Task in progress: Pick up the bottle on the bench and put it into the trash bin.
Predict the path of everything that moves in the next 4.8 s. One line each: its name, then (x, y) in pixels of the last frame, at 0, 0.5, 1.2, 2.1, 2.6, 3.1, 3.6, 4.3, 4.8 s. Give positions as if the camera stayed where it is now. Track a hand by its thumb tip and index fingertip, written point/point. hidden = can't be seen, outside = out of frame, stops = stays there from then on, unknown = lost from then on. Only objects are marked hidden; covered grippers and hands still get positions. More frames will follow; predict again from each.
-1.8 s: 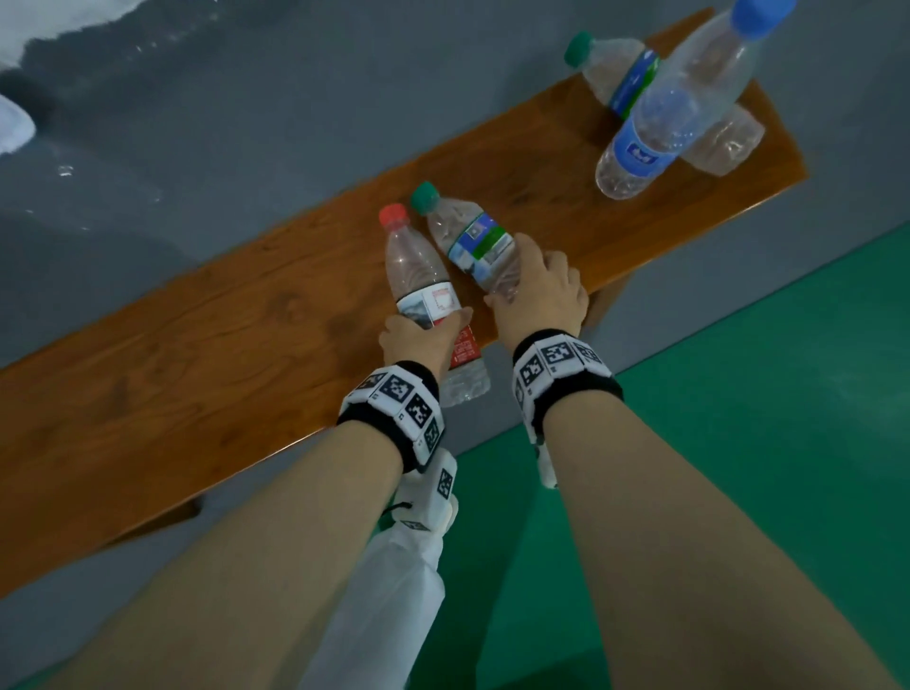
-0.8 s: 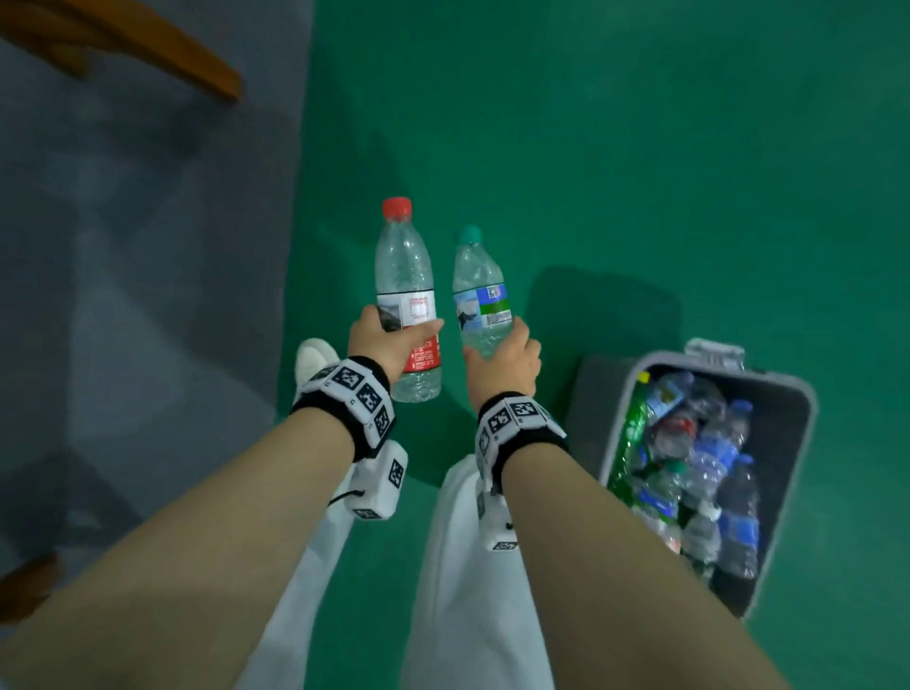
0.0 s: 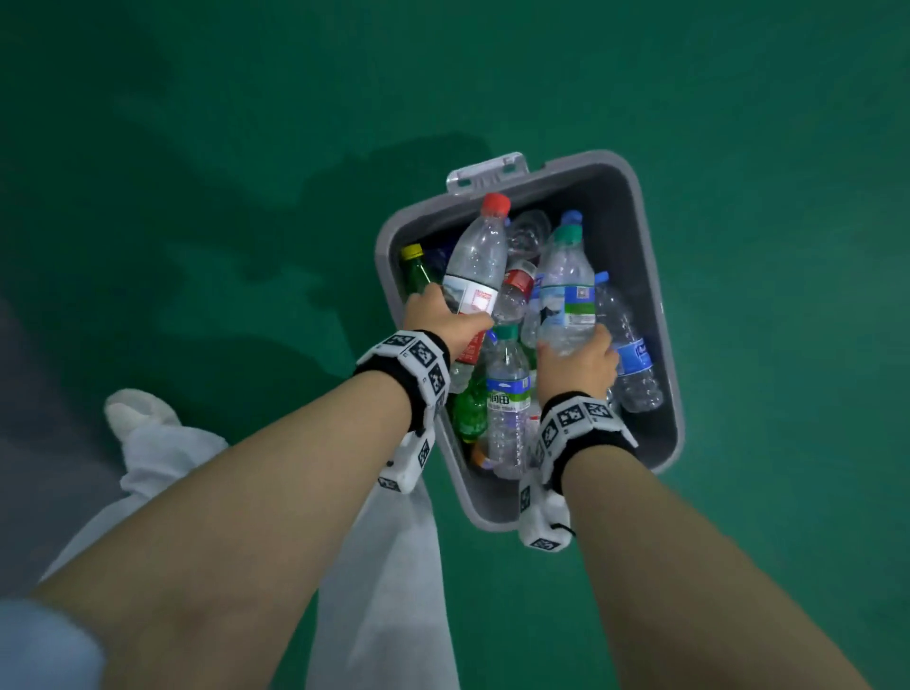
clear bottle with red cap and red-white label: (471, 289) (499, 257) (490, 281) stops
clear bottle with green cap and blue-green picture label: (567, 296) (593, 265) (609, 277) stops
left hand: (492, 318)/(456, 301) (517, 281)/(471, 261) (411, 282)/(413, 283) unknown
right hand: (546, 340)/(599, 327) (581, 301)/(629, 279) (486, 304)/(510, 271) unknown

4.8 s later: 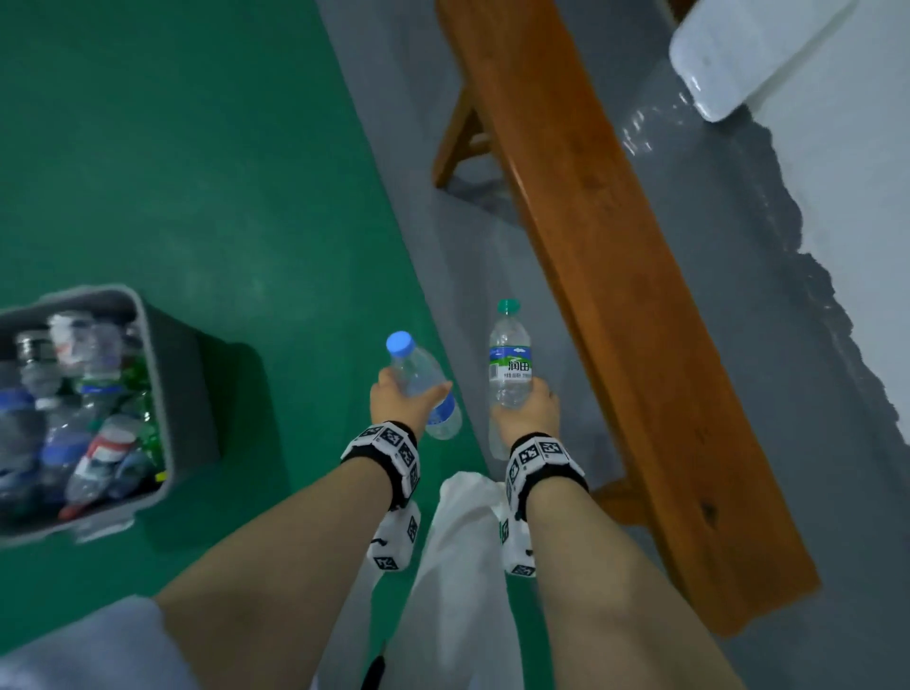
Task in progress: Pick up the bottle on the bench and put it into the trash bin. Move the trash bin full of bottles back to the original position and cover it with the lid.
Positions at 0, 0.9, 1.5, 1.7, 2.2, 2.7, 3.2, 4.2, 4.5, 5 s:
clear bottle with blue cap and blue label: (424, 386) (66, 396) (31, 410) (37, 433) (57, 452) (72, 453) (412, 252) stops
clear bottle with green cap and blue-green-white label: (509, 374) (48, 306) outside outside outside outside outside stops
gray plastic trash bin: (82, 413) (82, 413) (82, 413) (82, 413) (82, 413) (82, 413) (82, 413) (108, 383) (100, 375) outside
left hand: (445, 385)/(408, 377) (45, 358)/(36, 401) (44, 400)/(9, 428) (49, 428)/(18, 453) (71, 441)/(37, 436) (96, 435)/(57, 419) (51, 417)/(15, 409) outside outside outside
right hand: (493, 406)/(518, 385) (119, 348)/(145, 319) (84, 372)/(108, 351) (89, 383)/(117, 361) (109, 388)/(135, 356) (122, 382)/(136, 347) (121, 385)/(140, 354) (107, 369)/(168, 366) (96, 352)/(153, 349) outside/(20, 275)

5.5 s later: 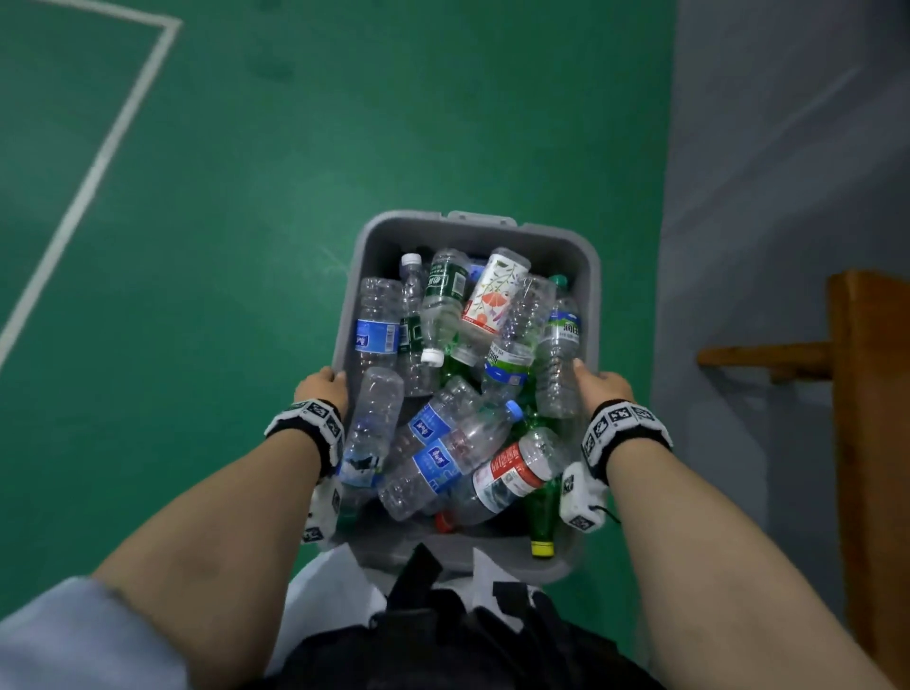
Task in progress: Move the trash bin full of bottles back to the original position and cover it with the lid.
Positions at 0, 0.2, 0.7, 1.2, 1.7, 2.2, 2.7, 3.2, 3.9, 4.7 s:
gray plastic trash bin: (462, 391) (492, 367) (561, 280) (638, 147) (776, 111) (868, 69) outside outside outside outside
left hand: (339, 373)/(336, 380) (369, 355)/(361, 364) (449, 243)/(437, 253) (549, 85)/(534, 98) (709, 34)/(688, 51) outside outside outside outside outside
right hand: (579, 361)/(597, 378) (628, 349)/(629, 358) (694, 284)/(691, 293) (770, 172)/(774, 186) (896, 147)/(897, 165) outside outside outside outside outside

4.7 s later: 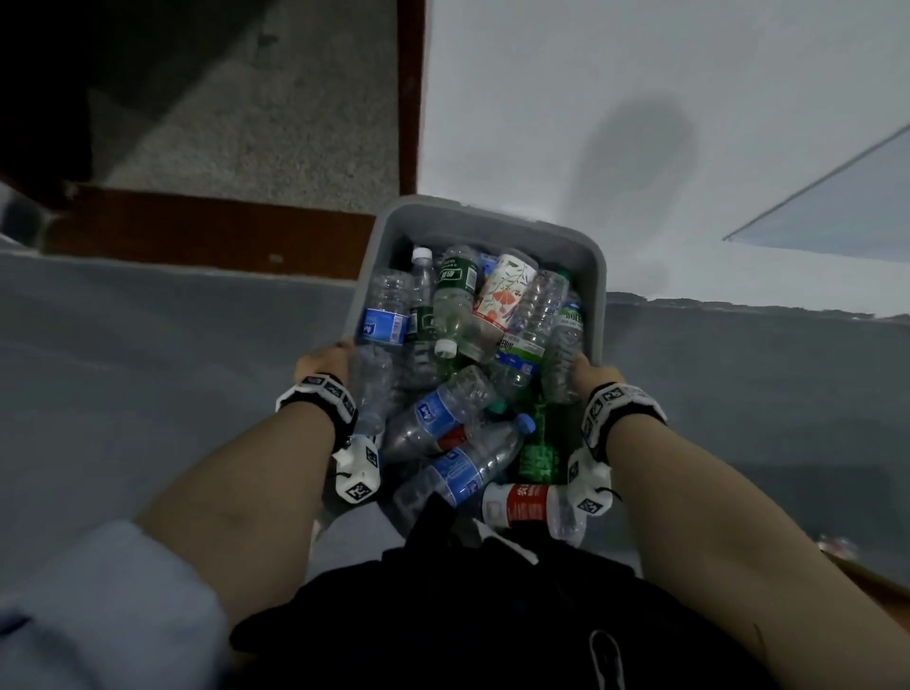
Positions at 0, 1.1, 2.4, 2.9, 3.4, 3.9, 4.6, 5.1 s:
gray plastic trash bin: (472, 377) (455, 402) (451, 434) (451, 434) (451, 434) (451, 434) (451, 434) hidden
white plastic bin lid: (462, 290) (462, 290) (462, 290) (468, 243) (471, 286) (470, 333) (458, 381) (455, 401)
left hand: (343, 349)/(338, 365) (386, 405)/(377, 433) (433, 291)/(437, 289) (438, 238)/(444, 234) (444, 259)/(446, 253) (447, 323)/(448, 322) (456, 450)/(466, 389) (440, 496)/(474, 438)
right hand: (577, 354)/(594, 378) (523, 385)/(531, 407) (481, 270)/(490, 258) (478, 232)/(481, 211) (486, 282)/(483, 271) (476, 344)/(489, 344) (474, 440)/(486, 453) (466, 494)/(467, 502)

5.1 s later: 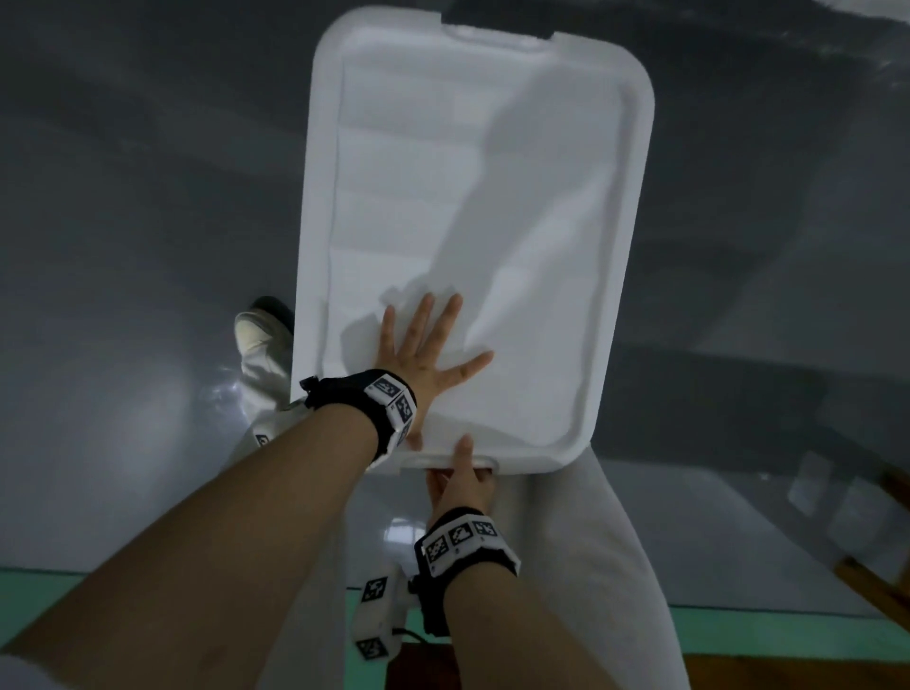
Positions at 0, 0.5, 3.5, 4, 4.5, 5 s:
white plastic bin lid: (469, 242) (473, 230) (485, 252) (475, 244) (463, 241) (456, 234)
left hand: (407, 451)/(490, 345) (394, 414)/(484, 339) (413, 426)/(402, 315) (416, 410)/(406, 312) (455, 338)/(473, 197) (438, 325)/(471, 195)
right hand: (460, 436)/(461, 444) (466, 419)/(456, 430) (431, 451)/(472, 450) (467, 436)/(455, 450) (513, 217)/(491, 248) (463, 69)/(497, 33)

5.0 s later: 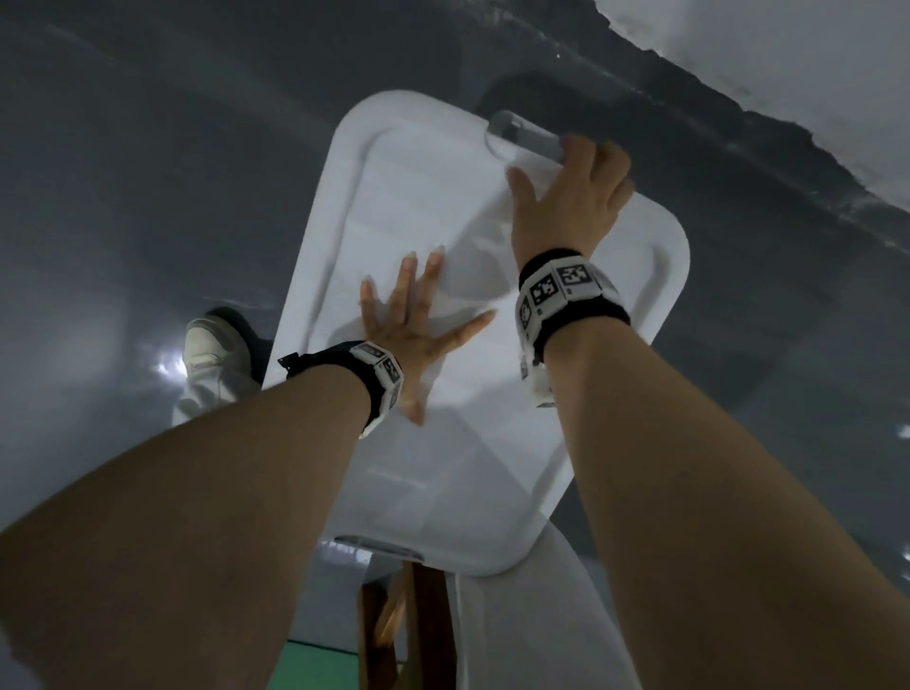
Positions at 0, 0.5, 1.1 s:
right hand: (520, 167)/(565, 138) (504, 162)/(550, 123) (520, 161)/(530, 150)

